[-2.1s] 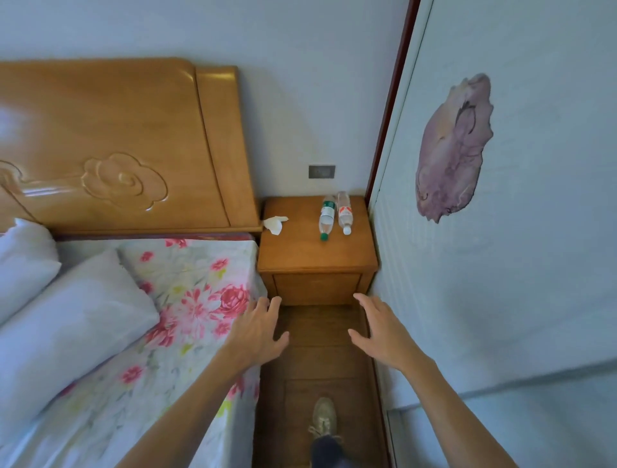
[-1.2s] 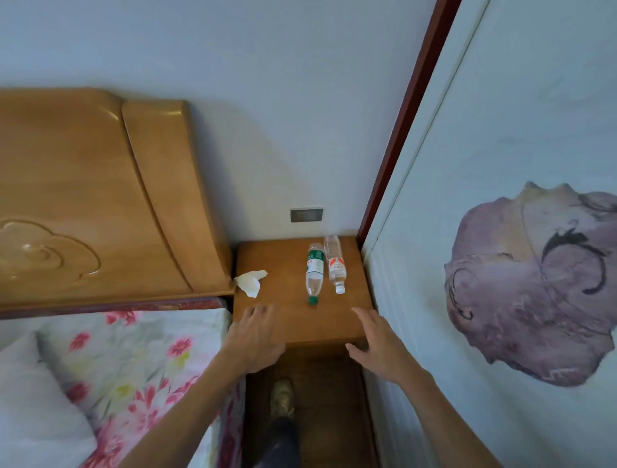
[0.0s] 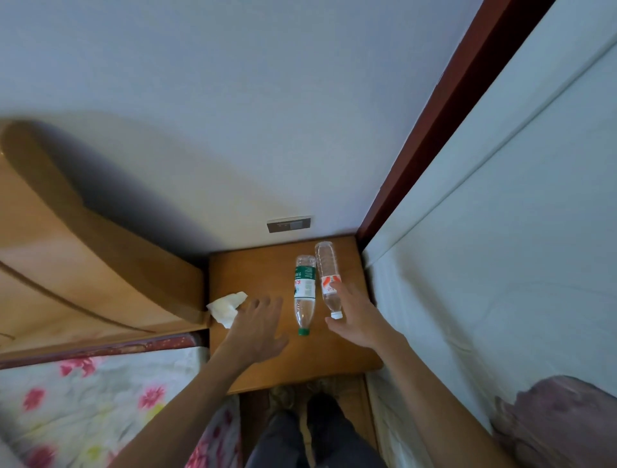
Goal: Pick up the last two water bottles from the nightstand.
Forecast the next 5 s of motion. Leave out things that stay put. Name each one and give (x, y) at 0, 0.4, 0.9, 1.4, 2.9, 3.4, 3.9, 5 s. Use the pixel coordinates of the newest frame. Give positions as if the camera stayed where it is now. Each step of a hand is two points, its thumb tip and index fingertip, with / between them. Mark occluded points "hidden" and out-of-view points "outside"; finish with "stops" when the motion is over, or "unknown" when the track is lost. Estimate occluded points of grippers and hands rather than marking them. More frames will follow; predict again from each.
green-capped water bottle: (305, 292) (305, 292) (305, 292) (305, 293) (268, 307) (236, 280) (155, 223) hidden
white-capped water bottle with red label: (329, 278) (329, 278) (329, 278) (330, 279) (312, 304) (289, 292) (239, 238) outside
left hand: (290, 330)/(282, 295) (292, 315)/(288, 287) (284, 307)/(310, 283) (293, 291)/(318, 284) (261, 315)/(265, 292) (243, 302)/(234, 272) (164, 255)/(159, 205) unknown
right hand: (322, 317)/(326, 279) (314, 318)/(312, 285) (338, 297)/(316, 287) (349, 296)/(326, 289) (310, 319)/(309, 294) (282, 302)/(294, 271) (219, 245)/(231, 204) unknown

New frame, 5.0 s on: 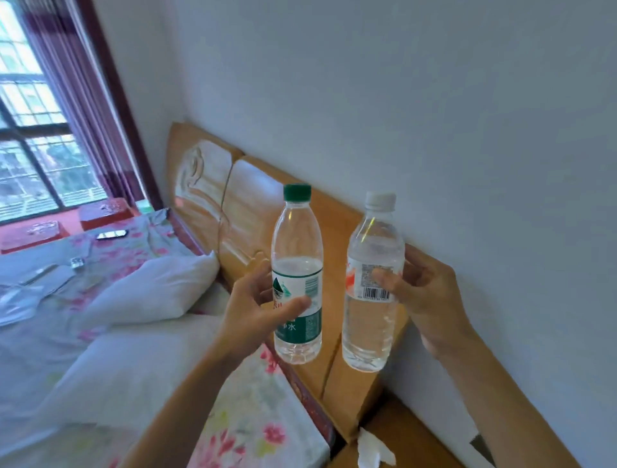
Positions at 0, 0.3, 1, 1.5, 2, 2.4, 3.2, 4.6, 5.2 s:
green-capped water bottle: (297, 280) (132, 318) outside hidden hidden hidden hidden hidden hidden
white-capped water bottle with red label: (372, 287) (218, 311) outside hidden hidden hidden hidden hidden hidden
left hand: (310, 302)/(302, 268) (142, 344)/(146, 299) unknown
right hand: (368, 280)/(372, 252) (206, 306)/(220, 265) outside unknown

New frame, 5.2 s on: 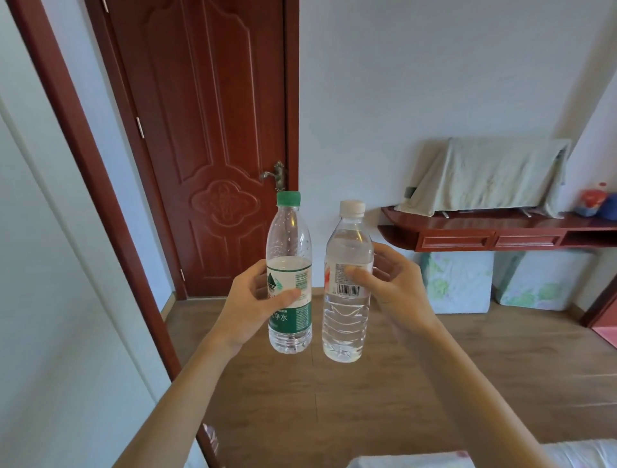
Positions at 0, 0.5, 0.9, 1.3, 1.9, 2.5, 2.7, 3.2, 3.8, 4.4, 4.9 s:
green-capped water bottle: (289, 277) (301, 227) (308, 207) (289, 199) (261, 168) (247, 157) (241, 153) (202, 161) (137, 163) (92, 179) (66, 180)
white-capped water bottle with red label: (347, 285) (342, 227) (343, 206) (320, 198) (286, 172) (267, 156) (260, 152) (224, 155) (159, 161) (109, 166) (76, 167)
left hand: (300, 295)/(293, 266) (310, 239)/(302, 219) (315, 216)/(310, 201) (296, 207)/(290, 196) (268, 171)/(262, 167) (253, 159)/(247, 155) (247, 155)/(239, 152) (207, 164)/(200, 158) (144, 166)/(134, 160) (103, 181)/(88, 178) (77, 178)/(58, 182)
right hand: (347, 271)/(351, 246) (340, 218)/(344, 201) (341, 200)/(343, 186) (320, 192)/(319, 184) (285, 167)/(286, 160) (266, 150)/(265, 147) (259, 147)/(257, 143) (223, 150)/(218, 148) (157, 158)/(151, 151) (107, 163)/(96, 157) (75, 162)/(57, 162)

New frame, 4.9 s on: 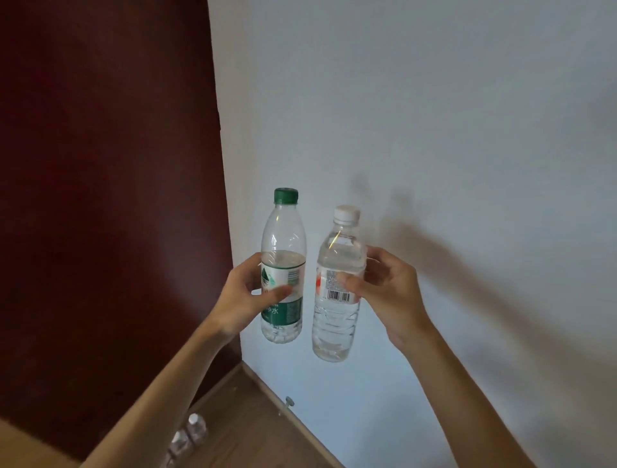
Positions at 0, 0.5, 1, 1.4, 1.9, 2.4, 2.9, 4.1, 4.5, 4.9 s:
green-capped water bottle: (282, 270) (257, 273) (230, 259) (202, 261) (184, 275) (184, 314) (211, 364) (217, 406) stops
white-capped water bottle with red label: (338, 287) (312, 275) (276, 251) (247, 251) (219, 268) (217, 304) (232, 353) (231, 392) stops
left hand: (291, 288)/(288, 264) (265, 290)/(254, 268) (242, 272)/(227, 258) (215, 276)/(204, 266) (201, 292)/(183, 285) (199, 329)/(177, 324) (225, 376)/(209, 369) (229, 409)/(214, 407) stops
right hand: (340, 279)/(347, 254) (308, 268)/(310, 248) (274, 245)/(277, 228) (247, 248)/(252, 234) (217, 272)/(222, 256) (221, 315)/(216, 295) (238, 368)/(233, 348) (232, 402)/(234, 385) (232, 401)/(235, 383) (226, 405)/(233, 386)

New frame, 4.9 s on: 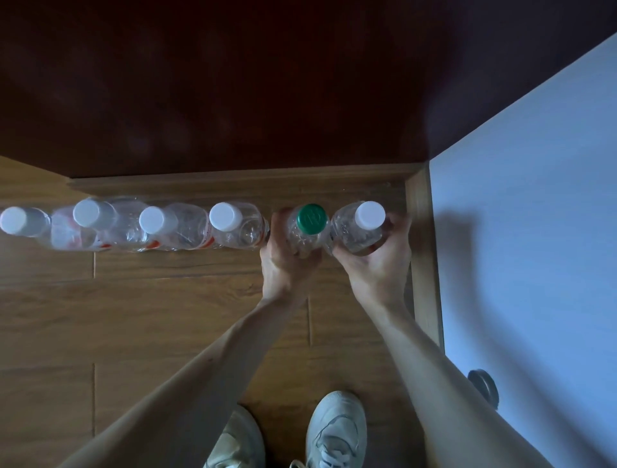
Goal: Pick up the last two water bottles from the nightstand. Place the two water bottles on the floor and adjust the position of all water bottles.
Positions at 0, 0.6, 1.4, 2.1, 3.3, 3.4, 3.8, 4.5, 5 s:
white-capped water bottle with red label: (357, 228) (344, 225) (338, 230) stops
left hand: (319, 245)/(297, 215) (314, 244)/(285, 220) (243, 397)/(216, 307) unknown
right hand: (329, 242)/(373, 216) (315, 242)/(360, 218) (342, 418)/(358, 334) unknown

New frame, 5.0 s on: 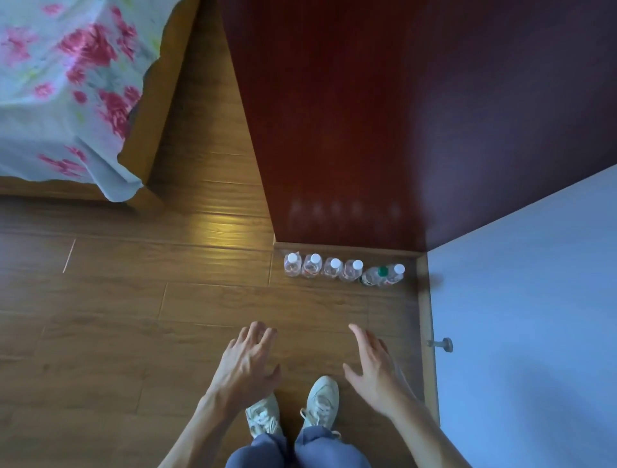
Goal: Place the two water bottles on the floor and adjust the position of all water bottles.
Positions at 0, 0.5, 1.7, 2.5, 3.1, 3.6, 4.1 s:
left hand: (277, 371)/(275, 342) (290, 319)/(285, 299) (284, 260)/(289, 242) (276, 239)/(285, 224) (294, 245)/(301, 231) (293, 262)/(298, 249) (288, 265)/(296, 253)
right hand: (340, 358)/(350, 317) (318, 309)/(320, 289) (320, 259)/(320, 242) (350, 241)/(346, 224) (331, 248)/(328, 232) (313, 257)/(311, 243) (313, 260)/(309, 247)

